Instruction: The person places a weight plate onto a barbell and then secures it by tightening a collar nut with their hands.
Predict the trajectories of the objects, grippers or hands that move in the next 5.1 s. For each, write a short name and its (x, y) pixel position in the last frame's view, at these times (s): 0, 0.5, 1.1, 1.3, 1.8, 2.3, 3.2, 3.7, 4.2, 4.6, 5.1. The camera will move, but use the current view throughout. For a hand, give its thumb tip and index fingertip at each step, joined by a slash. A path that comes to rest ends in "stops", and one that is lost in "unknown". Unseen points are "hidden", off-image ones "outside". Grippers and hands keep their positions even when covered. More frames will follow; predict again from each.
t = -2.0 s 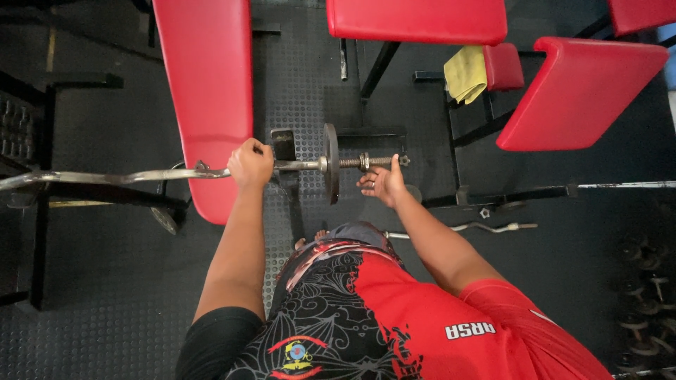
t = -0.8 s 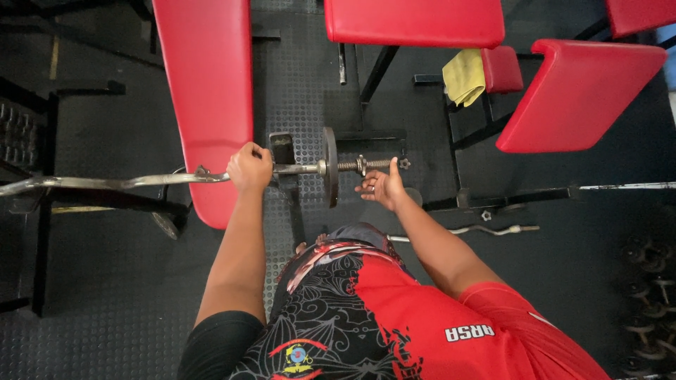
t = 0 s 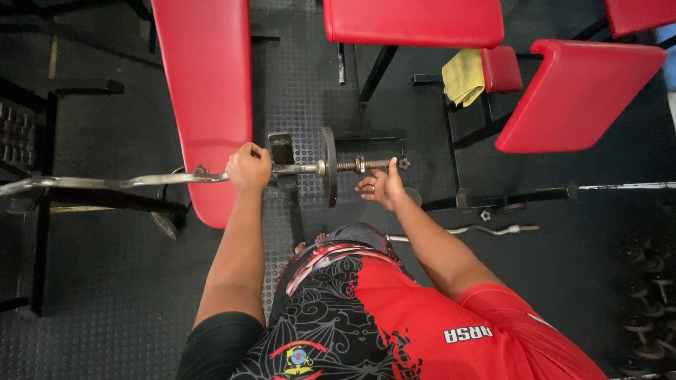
right hand: (398, 160)/(368, 172) (396, 159)/(367, 168) (399, 159)/(361, 172) (399, 159)/(363, 178) (399, 160)/(367, 169) (397, 160)/(369, 181) (386, 159)/(361, 179) (383, 158)/(363, 171) (379, 158)/(355, 171) stops

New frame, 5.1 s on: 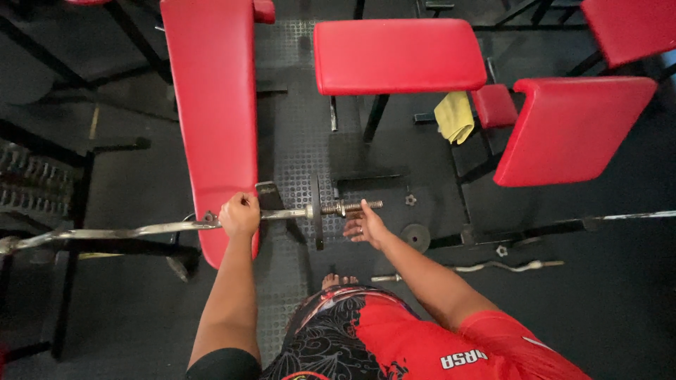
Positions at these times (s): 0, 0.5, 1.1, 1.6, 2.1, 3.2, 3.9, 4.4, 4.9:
silver EZ curl barbell: (193, 226) (191, 221) (177, 226) (181, 226) stops

